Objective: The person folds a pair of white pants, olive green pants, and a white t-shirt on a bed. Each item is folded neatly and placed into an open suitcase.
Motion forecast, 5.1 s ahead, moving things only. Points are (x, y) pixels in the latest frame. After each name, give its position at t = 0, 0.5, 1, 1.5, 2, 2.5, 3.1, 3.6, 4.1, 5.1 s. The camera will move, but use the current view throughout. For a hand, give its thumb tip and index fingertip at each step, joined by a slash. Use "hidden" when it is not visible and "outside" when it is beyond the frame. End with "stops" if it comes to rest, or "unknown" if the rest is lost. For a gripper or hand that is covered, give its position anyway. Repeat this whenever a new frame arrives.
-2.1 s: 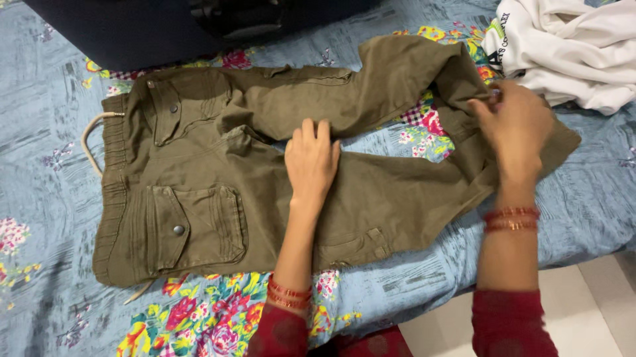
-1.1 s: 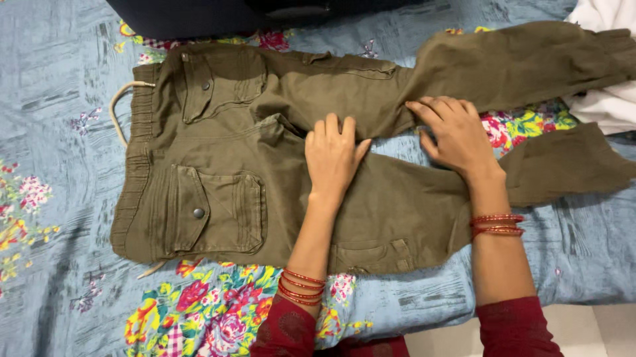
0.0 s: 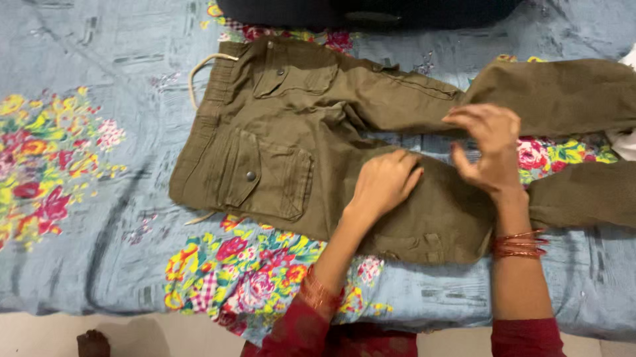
olive green cargo pants: (338, 154) (319, 178) (303, 144) (285, 186) (346, 167) (333, 188) (333, 183) (334, 180) (373, 148) (362, 135)
left hand: (419, 171)/(414, 159) (273, 205)/(272, 191) (248, 197)/(243, 179) (220, 178)/(215, 160) (195, 167)/(169, 158) (168, 168)/(149, 159) (187, 178)/(156, 188) (168, 172)/(138, 176) (234, 180)/(196, 171) (314, 171)/(308, 145)
right hand: (449, 145)/(447, 124) (300, 140)/(306, 130) (250, 52)/(262, 41) (227, 115)/(225, 95) (273, 198)/(252, 166) (343, 224)/(338, 204) (364, 142)/(372, 124) (385, 150)/(399, 138) (407, 128)/(422, 108) (213, 139)/(210, 125)

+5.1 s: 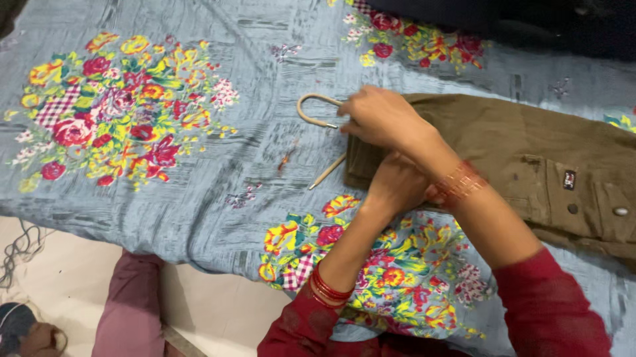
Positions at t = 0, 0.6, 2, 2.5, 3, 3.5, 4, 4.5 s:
olive green cargo pants: (522, 164) (508, 159) (566, 178) (579, 184) (554, 200) (570, 202) (581, 204) (579, 206)
left hand: (439, 185)/(438, 157) (440, 184)/(436, 153) (421, 208)/(442, 162) (418, 196)/(435, 167) (367, 193)/(393, 164) (481, 230)/(496, 206) (479, 220)/(501, 205) (492, 240)/(502, 210)
right hand: (349, 131)/(346, 116) (344, 161)/(337, 146) (486, 227)/(487, 199) (472, 227)/(484, 195) (435, 220)/(435, 195) (577, 266)/(590, 248) (616, 258)/(630, 261) (595, 271)/(605, 265)

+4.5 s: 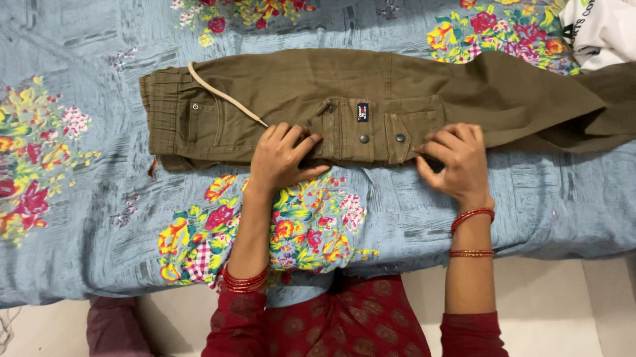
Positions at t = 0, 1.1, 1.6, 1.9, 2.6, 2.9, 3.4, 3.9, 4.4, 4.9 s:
olive green cargo pants: (378, 107) (357, 99) (361, 88) (349, 92) (340, 94) (337, 89) (339, 94) (338, 95) (334, 82) (335, 93)
left hand: (325, 166)/(317, 136) (226, 126)/(228, 103) (347, 141)/(348, 109) (351, 135)/(363, 102) (318, 126)/(317, 87) (301, 113)/(307, 79) (300, 132)/(315, 81) (297, 124)/(312, 87) (297, 104)/(311, 65) (303, 124)/(315, 88)
right hand: (418, 158)/(421, 150) (349, 158)/(338, 137) (368, 143)/(360, 118) (393, 153)/(390, 119) (417, 136)/(419, 110) (424, 138)/(424, 115) (417, 158)/(426, 136) (437, 127)/(445, 121) (486, 114)/(492, 100) (463, 149)/(470, 131)

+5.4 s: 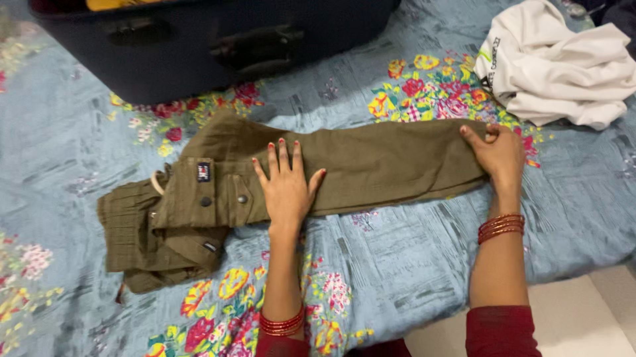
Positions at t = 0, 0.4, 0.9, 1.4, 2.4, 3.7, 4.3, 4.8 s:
olive green cargo pants: (310, 164) (305, 159) (309, 161) (311, 163) (294, 175) (221, 191) (241, 191) (305, 192)
left hand: (324, 168)/(294, 139) (315, 166)/(295, 141) (314, 167)/(293, 143) (310, 170)/(292, 144) (368, 199)/(350, 149) (220, 177)/(247, 148) (263, 175)/(261, 162) (370, 182)/(363, 162)
right hand: (466, 129)/(487, 133) (484, 129)/(478, 138) (470, 134)/(472, 134) (495, 134)/(499, 131) (434, 136)/(465, 121) (214, 167)/(235, 147) (354, 155)/(360, 160) (463, 149)/(476, 140)

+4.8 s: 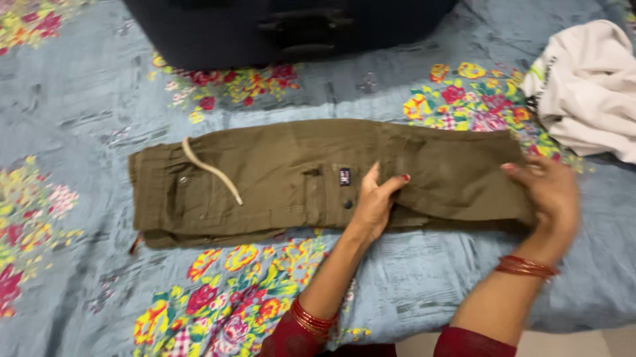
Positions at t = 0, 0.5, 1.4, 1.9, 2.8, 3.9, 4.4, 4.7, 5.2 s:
olive green cargo pants: (333, 178) (338, 178) (321, 176) (307, 179) (316, 176) (244, 181) (244, 180) (251, 177) (321, 169)
left hand: (402, 179)/(398, 158) (388, 173)/(362, 140) (385, 173)/(356, 134) (358, 167)/(344, 139) (426, 233)/(419, 170) (259, 198)/(260, 192) (255, 197)/(242, 183) (260, 200)/(255, 189) (278, 184)/(286, 181)
right hand: (502, 163)/(517, 156) (424, 176)/(425, 159) (388, 141)/(387, 123) (360, 175)/(351, 144) (482, 163)/(493, 163) (328, 148)/(330, 144) (326, 153)/(321, 162) (333, 157)/(328, 148) (400, 146)/(406, 135)

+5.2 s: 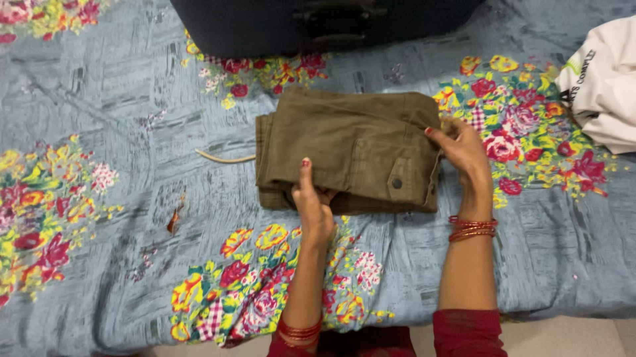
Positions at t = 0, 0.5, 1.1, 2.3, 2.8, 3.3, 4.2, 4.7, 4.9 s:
olive green cargo pants: (350, 152) (350, 154) (334, 149) (329, 149) (345, 151) (350, 149) (345, 147) (347, 157) (344, 157)
left hand: (309, 163)/(315, 162) (314, 181)/(318, 204) (267, 169)/(264, 172) (262, 165)/(246, 151) (401, 212)/(409, 181) (395, 198)/(406, 182) (336, 133)/(335, 109) (328, 150)/(319, 117) (326, 145)/(316, 114)
right hand: (429, 131)/(435, 121) (407, 103)/(410, 100) (315, 103)/(314, 96) (277, 101)/(279, 85) (410, 105)/(407, 96) (421, 105)/(422, 104) (377, 135)/(381, 109) (380, 155)/(402, 113) (381, 152)/(398, 114)

